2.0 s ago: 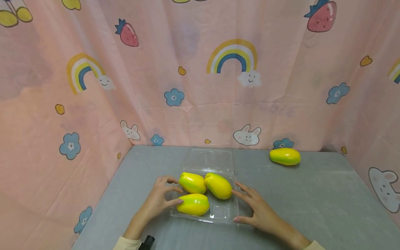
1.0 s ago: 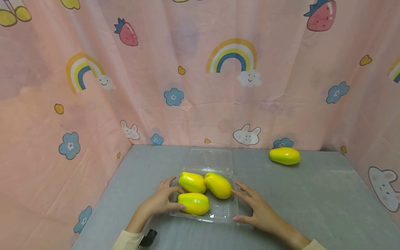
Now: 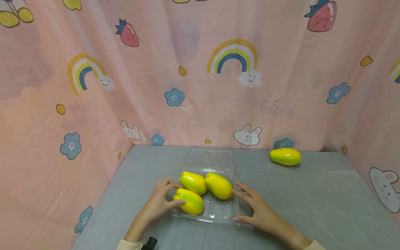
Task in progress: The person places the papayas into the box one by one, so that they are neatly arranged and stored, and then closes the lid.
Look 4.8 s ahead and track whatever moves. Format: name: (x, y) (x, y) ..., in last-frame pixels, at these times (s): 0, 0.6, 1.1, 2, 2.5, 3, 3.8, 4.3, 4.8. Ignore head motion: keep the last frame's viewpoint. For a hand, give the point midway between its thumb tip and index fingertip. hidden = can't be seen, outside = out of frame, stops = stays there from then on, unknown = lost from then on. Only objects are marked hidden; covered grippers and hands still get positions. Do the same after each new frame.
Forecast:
left hand: (191, 195) (191, 196) (191, 201) (189, 196) (186, 196) (183, 196) (184, 198) stops

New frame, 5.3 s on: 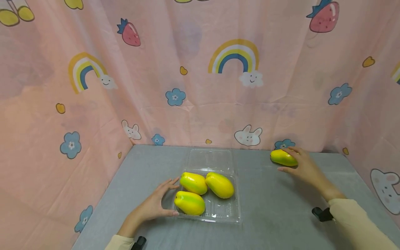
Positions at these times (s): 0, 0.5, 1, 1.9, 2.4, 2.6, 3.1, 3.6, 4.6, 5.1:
yellow-green papaya: (286, 158) (286, 157) (286, 157) (280, 160) (269, 166) (265, 168) (252, 172) (238, 180) (222, 198) (219, 204)
right hand: (285, 158) (291, 154) (291, 154) (287, 158) (276, 164) (272, 166) (261, 170) (246, 177) (231, 196) (229, 203)

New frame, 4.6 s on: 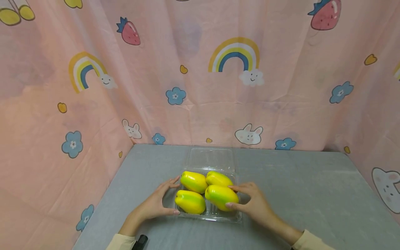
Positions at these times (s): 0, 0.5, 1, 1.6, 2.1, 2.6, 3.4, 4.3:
yellow-green papaya: (222, 197) (219, 203) (220, 205) (217, 204) stops
right hand: (232, 194) (229, 202) (229, 204) (229, 204) (229, 202) (242, 170) (242, 156) (240, 156)

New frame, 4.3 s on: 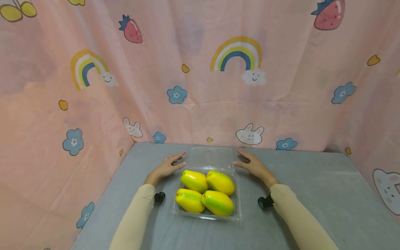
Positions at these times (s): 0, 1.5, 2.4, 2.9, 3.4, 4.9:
left hand: (191, 158) (191, 151) (184, 150) (181, 158) (177, 168) (185, 191)
right hand: (241, 156) (243, 147) (249, 150) (251, 159) (251, 171) (243, 195)

